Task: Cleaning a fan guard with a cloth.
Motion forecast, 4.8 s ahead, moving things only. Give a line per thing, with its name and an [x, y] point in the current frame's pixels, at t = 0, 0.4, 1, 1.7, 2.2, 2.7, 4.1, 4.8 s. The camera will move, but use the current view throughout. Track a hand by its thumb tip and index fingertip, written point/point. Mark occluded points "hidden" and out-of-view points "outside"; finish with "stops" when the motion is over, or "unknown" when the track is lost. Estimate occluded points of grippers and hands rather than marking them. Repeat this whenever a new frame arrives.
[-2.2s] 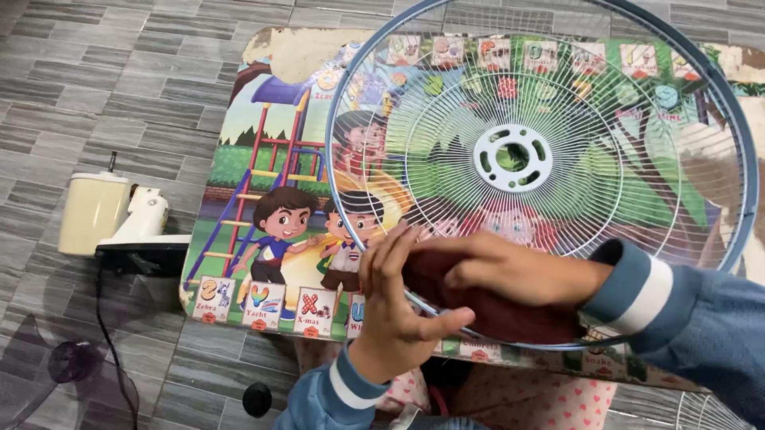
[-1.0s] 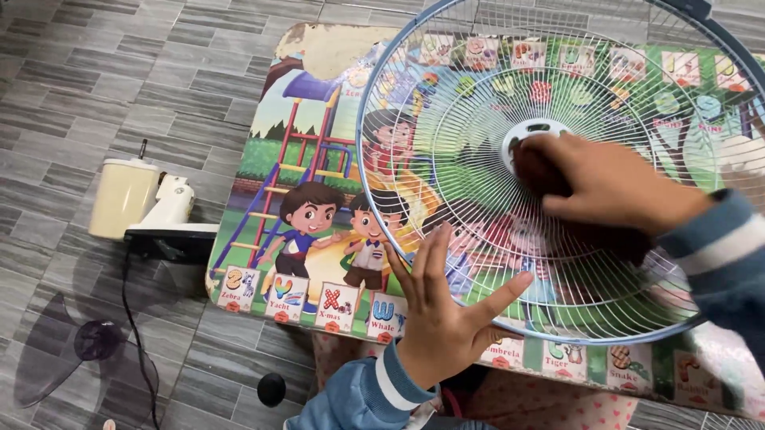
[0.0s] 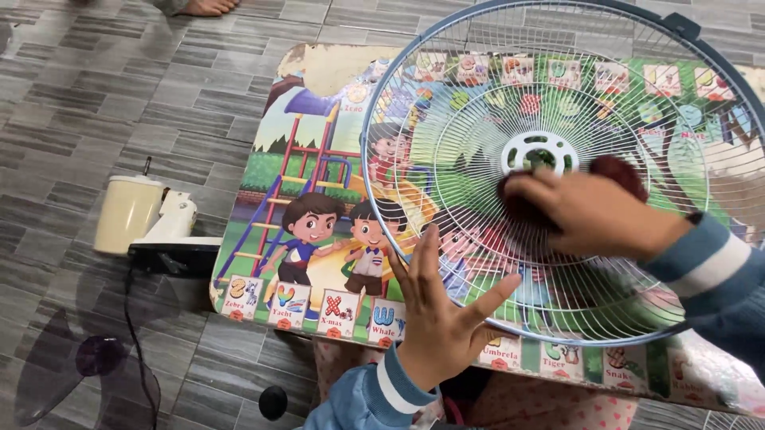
blue-rimmed wire fan guard: [552, 165] [562, 169] [556, 159] [554, 159] [563, 163] [564, 159] [574, 165] [562, 164]
dark maroon cloth: [568, 197] [578, 319] [573, 202] [566, 201] [584, 315] [558, 207] [597, 319] [583, 282]
left hand: [488, 305]/[515, 277] [495, 309]/[500, 280] [508, 316]/[479, 308] [565, 334]/[545, 292] [569, 334]/[555, 305] [566, 339]/[527, 295] [572, 340]/[534, 294] [495, 322]/[469, 306]
right hand: [554, 234]/[511, 185] [607, 325]/[520, 316] [558, 201]/[532, 149] [547, 219]/[525, 161] [607, 319]/[520, 310] [520, 237]/[483, 189] [623, 319]/[527, 318] [557, 325]/[503, 303]

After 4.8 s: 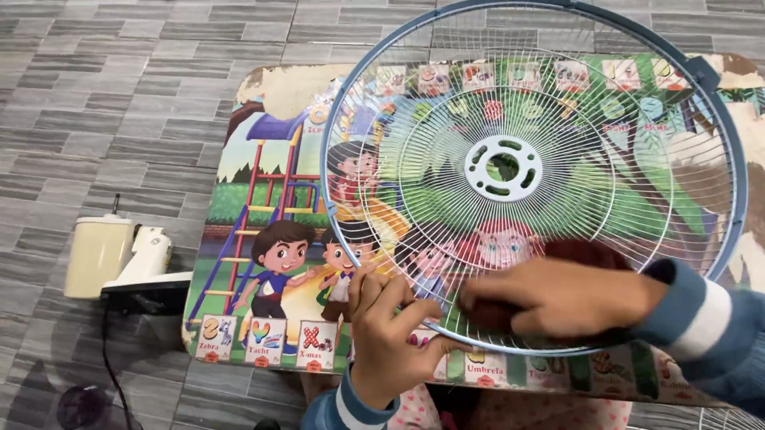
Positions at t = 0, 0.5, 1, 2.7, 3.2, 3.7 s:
blue-rimmed wire fan guard: [516, 171] [488, 181] [459, 184] [391, 216] [372, 228] [459, 157]
dark maroon cloth: [550, 287] [545, 148] [550, 263] hidden hidden [517, 175]
left hand: [465, 335]/[437, 322] [452, 346]/[415, 323] [429, 332]/[403, 320] [425, 350]/[406, 325] [421, 335]/[419, 324] [455, 307]/[445, 302]
right hand: [527, 332]/[475, 313] [515, 201]/[479, 158] [548, 307]/[495, 262] unknown

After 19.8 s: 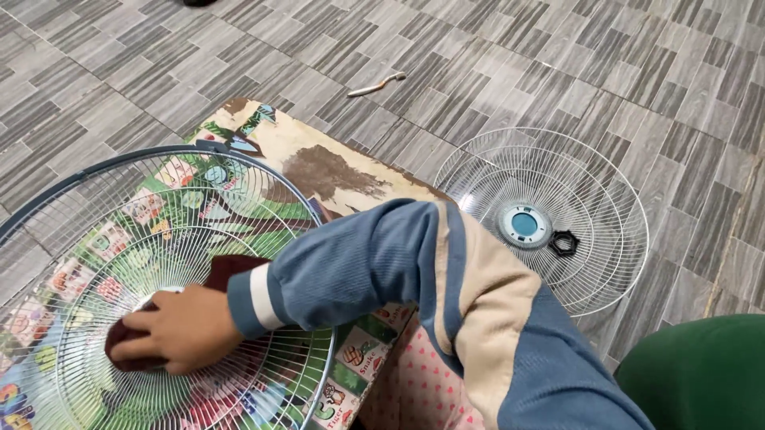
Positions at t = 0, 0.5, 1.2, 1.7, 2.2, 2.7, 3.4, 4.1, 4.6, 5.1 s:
dark maroon cloth: [179, 317] [293, 384] [200, 420] [174, 336] outside [168, 357] [177, 418] outside [173, 373] [181, 414]
right hand: [165, 364]/[114, 355] [219, 406]/[157, 403] outside [209, 375]/[131, 355] outside [204, 375]/[120, 398] outside outside [211, 396]/outside [205, 416]/outside

